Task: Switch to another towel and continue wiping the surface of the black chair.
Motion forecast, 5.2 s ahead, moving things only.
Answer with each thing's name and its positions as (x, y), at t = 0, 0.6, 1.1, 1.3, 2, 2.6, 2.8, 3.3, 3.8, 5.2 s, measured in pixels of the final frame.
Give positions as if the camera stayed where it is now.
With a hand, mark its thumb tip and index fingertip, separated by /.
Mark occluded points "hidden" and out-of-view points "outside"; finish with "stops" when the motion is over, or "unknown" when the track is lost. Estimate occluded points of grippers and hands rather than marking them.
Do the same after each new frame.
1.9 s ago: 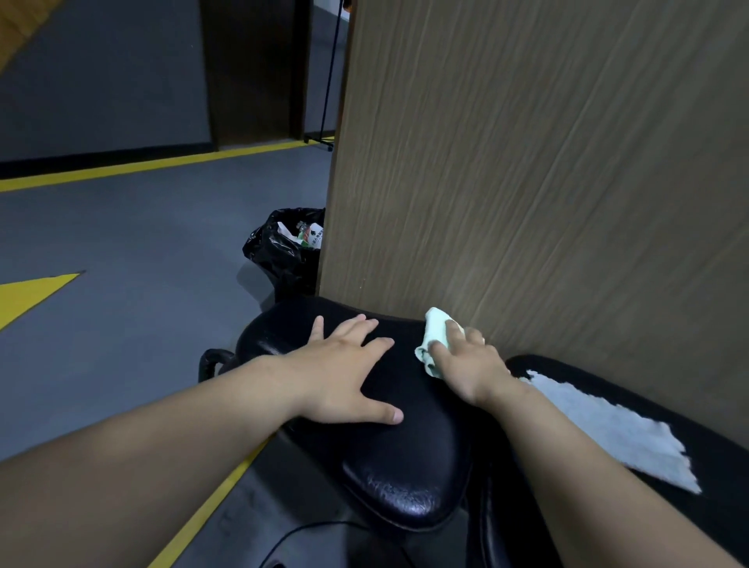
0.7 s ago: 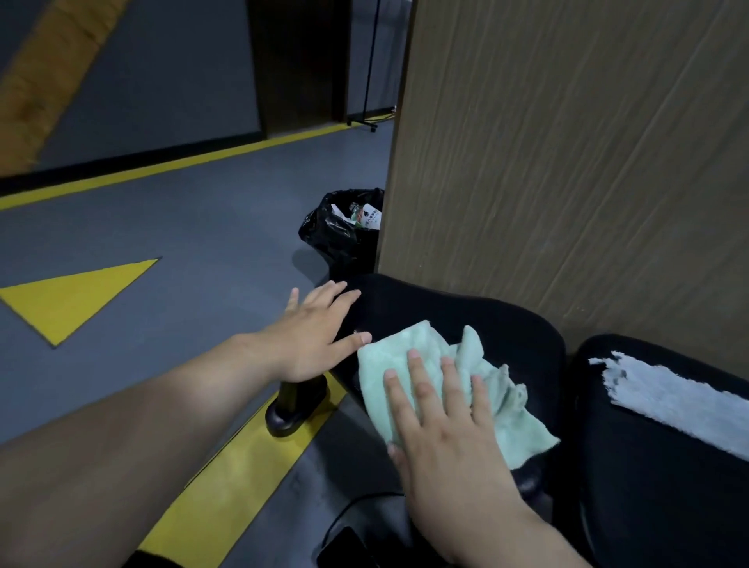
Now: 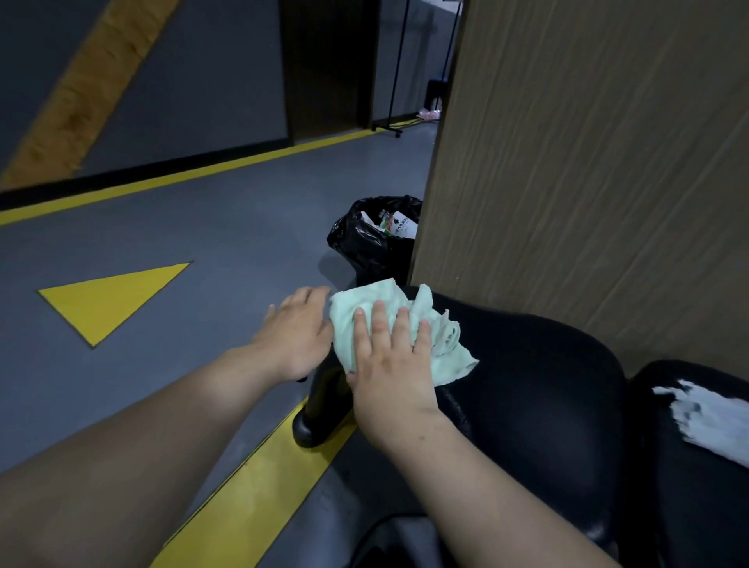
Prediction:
mint green towel: (394, 328) (564, 438) (475, 373) (444, 347) (537, 440) (477, 392) (531, 434) (554, 390) (533, 366) (590, 405)
left hand: (328, 317)/(327, 286) (415, 365)/(404, 310) (402, 320)/(397, 315) (404, 326)/(393, 309) (408, 324)/(395, 302) (406, 319)/(396, 303) (419, 325)/(394, 303) (475, 343)/(451, 314) (532, 364)/(529, 339) (672, 439)/(625, 374)
right hand: (347, 359)/(363, 300) (529, 484)/(527, 389) (416, 406)/(440, 356) (386, 371)/(414, 308) (464, 478)/(490, 423) (428, 456)/(446, 389) (483, 505)/(491, 426) (508, 408)/(527, 347) (546, 374)/(555, 341) outside

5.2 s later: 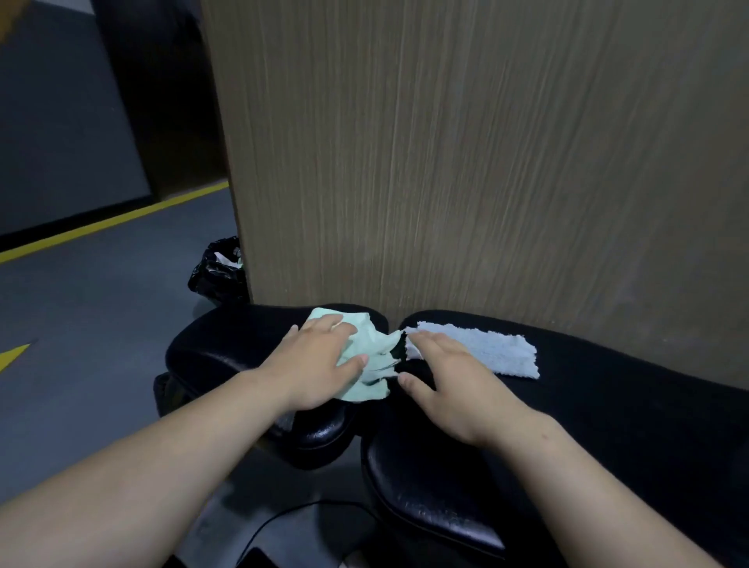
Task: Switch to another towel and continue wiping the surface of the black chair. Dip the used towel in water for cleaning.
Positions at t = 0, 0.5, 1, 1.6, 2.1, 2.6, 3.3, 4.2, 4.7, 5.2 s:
mint green towel: (355, 354) (326, 350) stops
frayed gray-blue towel: (480, 349) (480, 349) (480, 349) (480, 349) (480, 349) (473, 344) (526, 344) outside outside outside
left hand: (367, 353)/(355, 323) (431, 381)/(422, 340) (455, 390)/(448, 353) (445, 343)/(431, 324) (439, 329)/(441, 307) (439, 332)/(441, 333) (459, 313)/(473, 318) outside outside outside
right hand: (399, 371)/(410, 324) (522, 406)/(526, 343) (534, 411)/(527, 355) (499, 345)/(503, 312) (494, 345)/(517, 306) (506, 345)/(508, 341) (594, 332)/(597, 332) outside unknown

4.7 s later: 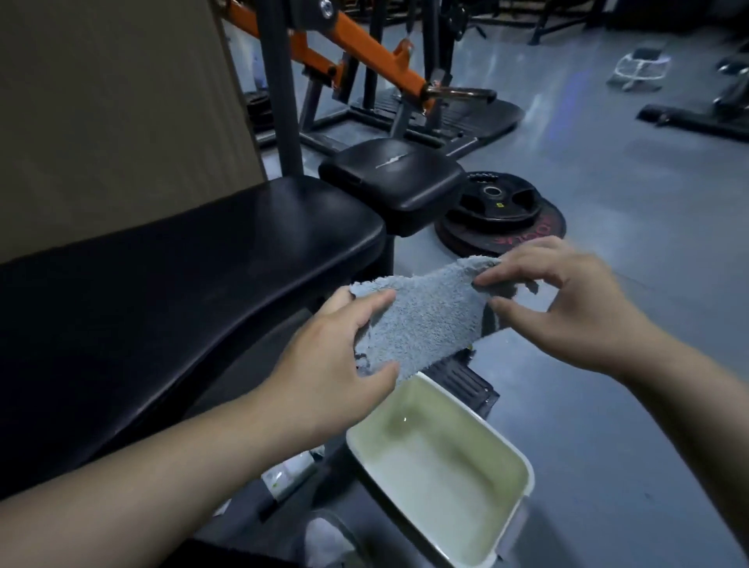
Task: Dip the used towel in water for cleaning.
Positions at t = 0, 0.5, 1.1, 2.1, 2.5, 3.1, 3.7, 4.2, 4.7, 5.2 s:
frayed gray-blue towel: (421, 316) (479, 384) (460, 417) stops
left hand: (395, 359)/(393, 284) (467, 411)/(447, 360) (459, 445)/(455, 417) (454, 333)/(438, 291) (296, 293)/(291, 225) outside unknown
right hand: (490, 302)/(477, 286) (526, 374)/(501, 353) (491, 393)/(470, 385) (485, 346)/(480, 305) (367, 328)/(367, 245) outside outside outside outside outside

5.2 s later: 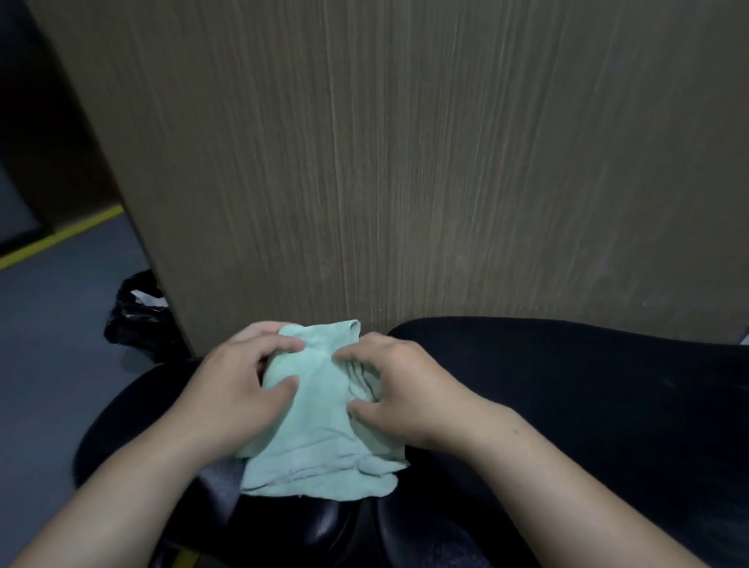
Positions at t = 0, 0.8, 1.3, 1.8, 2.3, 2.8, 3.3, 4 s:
mint green towel: (322, 412) outside outside outside outside outside outside outside
left hand: (298, 375)/(308, 347) outside outside outside outside outside outside outside
right hand: (350, 398)/(331, 353) outside outside outside outside outside outside outside

